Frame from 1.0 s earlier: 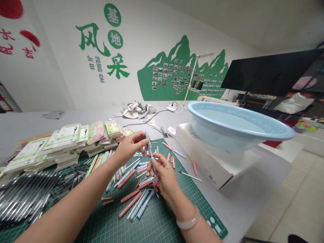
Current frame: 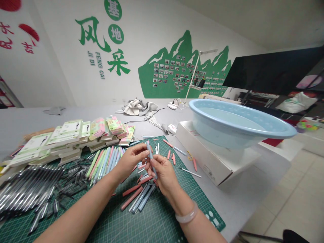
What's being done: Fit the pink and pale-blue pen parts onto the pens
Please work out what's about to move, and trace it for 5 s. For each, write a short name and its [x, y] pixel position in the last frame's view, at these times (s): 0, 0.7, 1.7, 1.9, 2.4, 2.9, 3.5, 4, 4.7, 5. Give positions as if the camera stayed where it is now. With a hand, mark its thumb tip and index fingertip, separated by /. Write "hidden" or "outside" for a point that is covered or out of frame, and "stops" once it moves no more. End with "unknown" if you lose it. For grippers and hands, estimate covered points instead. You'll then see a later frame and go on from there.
pale-blue pen barrel: [154, 170] [152, 167] [153, 170] [153, 170] [152, 171] [152, 171] [160, 195] stops
thin white pen refill: hidden [150, 151] [149, 154] [149, 154] [147, 156] [142, 152] [130, 166] [129, 176] stops
left hand: [150, 153]/[151, 154] [137, 138]/[139, 140] [146, 140]/[147, 141] [147, 141]/[147, 143] [148, 148]/[147, 150] [138, 141]/[139, 143] [134, 153]/[132, 156] [137, 161]/[135, 166] stops
right hand: [151, 159]/[148, 162] [152, 158]/[148, 160] [151, 158]/[148, 152] [151, 159]/[148, 153] [149, 161]/[147, 160] [148, 164]/[147, 162] [148, 166]/[143, 167] [155, 164]/[152, 162] [161, 169]/[157, 167] [163, 167]/[159, 166]

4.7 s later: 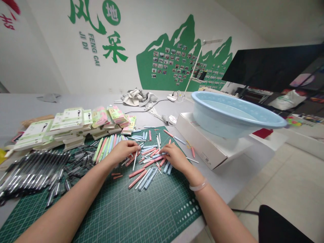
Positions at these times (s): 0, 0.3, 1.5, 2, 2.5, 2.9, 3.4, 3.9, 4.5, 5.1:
thin white pen refill: [135, 160] [135, 160] [135, 158] [135, 159] [136, 159] [135, 162] [131, 169] [127, 177] [128, 176] [130, 175]
pale-blue pen barrel: [151, 179] [151, 179] [151, 179] [151, 179] [150, 182] [163, 161] [161, 151] [164, 147] [164, 148] [160, 156]
left hand: [142, 148]/[140, 152] [141, 147]/[139, 151] [141, 145]/[138, 149] [142, 146]/[139, 150] [141, 147]/[139, 151] [142, 149]/[140, 154] [137, 162]/[136, 162] [143, 157]/[144, 159] [149, 154]/[149, 155] [148, 155]/[151, 154]
right hand: [164, 155]/[160, 153] [165, 154]/[162, 152] [159, 140]/[161, 140] [161, 144]/[162, 144] [155, 180]/[149, 181] [163, 161]/[160, 156] [160, 148]/[161, 147] [165, 146]/[165, 145] [164, 146]/[165, 146] [156, 159]/[153, 157]

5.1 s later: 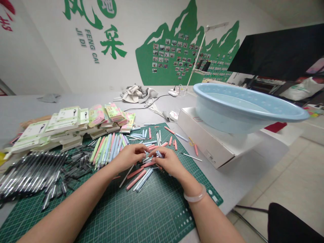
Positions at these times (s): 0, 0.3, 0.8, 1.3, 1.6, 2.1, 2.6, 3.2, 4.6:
thin white pen refill: [126, 176] [127, 176] [126, 176] [125, 175] [125, 176] [125, 176] [124, 176] [122, 181] [142, 137]
pale-blue pen barrel: [159, 155] [153, 158] [155, 154] [157, 150] [157, 149] [159, 148] [149, 153] [151, 159] [150, 156]
left hand: [146, 155]/[149, 154] [144, 150]/[145, 149] [143, 149]/[142, 147] [144, 144]/[143, 142] [145, 145]/[144, 143] [148, 148]/[148, 146] [145, 143]/[144, 141] [149, 149]/[152, 148] [141, 129]/[139, 129]
right hand: [154, 158]/[151, 157] [152, 161]/[149, 161] [150, 159]/[148, 157] [150, 152]/[148, 152] [148, 152]/[149, 154] [149, 151]/[149, 152] [146, 156]/[141, 155] [150, 153]/[151, 152] [150, 153]/[147, 150]

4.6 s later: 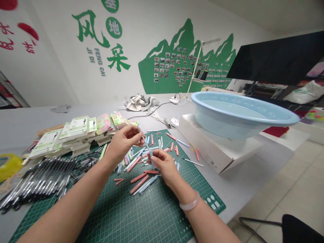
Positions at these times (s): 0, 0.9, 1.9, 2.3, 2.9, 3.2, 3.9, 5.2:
thin white pen refill: [145, 142] [149, 146] [144, 149] [140, 153] [144, 155] [145, 149] [142, 151] [132, 141]
pale-blue pen barrel: [152, 160] [152, 161] [152, 159] [151, 161] [151, 159] [150, 165] [149, 169] [142, 155]
left hand: [144, 135]/[142, 135] [150, 142]/[149, 143] [146, 152]/[149, 151] [140, 156]/[145, 153] [148, 158]/[153, 157] [145, 151]/[147, 150] [144, 148]/[145, 150] [135, 141]/[134, 141]
right hand: [152, 157]/[150, 155] [152, 157]/[149, 154] [151, 163]/[152, 157] [150, 164]/[152, 158] [150, 164]/[151, 159] [149, 162]/[147, 158] stops

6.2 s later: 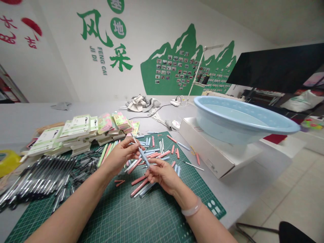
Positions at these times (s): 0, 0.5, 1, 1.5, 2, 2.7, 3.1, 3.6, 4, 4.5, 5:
thin white pen refill: [136, 142] [135, 145] [131, 179] [131, 178] hidden hidden hidden hidden hidden hidden hidden
pale-blue pen barrel: [144, 158] [151, 158] [155, 156] [152, 158] [156, 159] [160, 157] stops
left hand: [141, 145]/[141, 145] [138, 146]/[138, 146] [134, 174]/[134, 174] [147, 153]/[148, 148] [151, 163]/[152, 160] [152, 165]/[153, 160] [153, 160]/[152, 158] [154, 164]/[155, 159] [153, 165]/[156, 159] [154, 165]/[156, 156] [153, 163]/[156, 155]
right hand: [151, 167]/[146, 162] [152, 166]/[152, 164] [156, 162]/[155, 159] [155, 164]/[154, 161] [161, 156]/[159, 154] [169, 151]/[169, 152] [168, 152]/[169, 152] [167, 155]/[167, 151] [167, 155]/[167, 152] [169, 152]/[170, 149] [170, 151]/[170, 149]

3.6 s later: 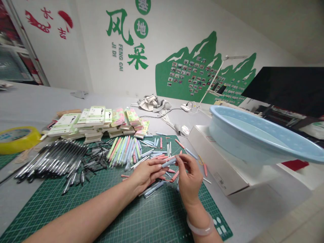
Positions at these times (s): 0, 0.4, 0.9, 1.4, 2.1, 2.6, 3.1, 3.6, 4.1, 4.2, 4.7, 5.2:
pale-blue pen barrel: [169, 163] [170, 163] [171, 162] [171, 162] [177, 159] [166, 166] [170, 166] [170, 178] [171, 180] [170, 180] [169, 180] [171, 171]
left hand: [163, 166]/[165, 161] [163, 168]/[166, 161] [164, 167]/[166, 159] [163, 165]/[166, 157] [163, 166]/[164, 163] [162, 163]/[163, 159] [162, 158]/[163, 157] [162, 159]/[163, 158] [162, 160]/[163, 159] [162, 160]/[163, 159] [163, 161]/[164, 159] [162, 157]/[161, 154]
right hand: [180, 161]/[180, 156] [180, 161]/[179, 157] [183, 158]/[184, 154] [183, 157]/[183, 154] [189, 156]/[188, 155] unknown

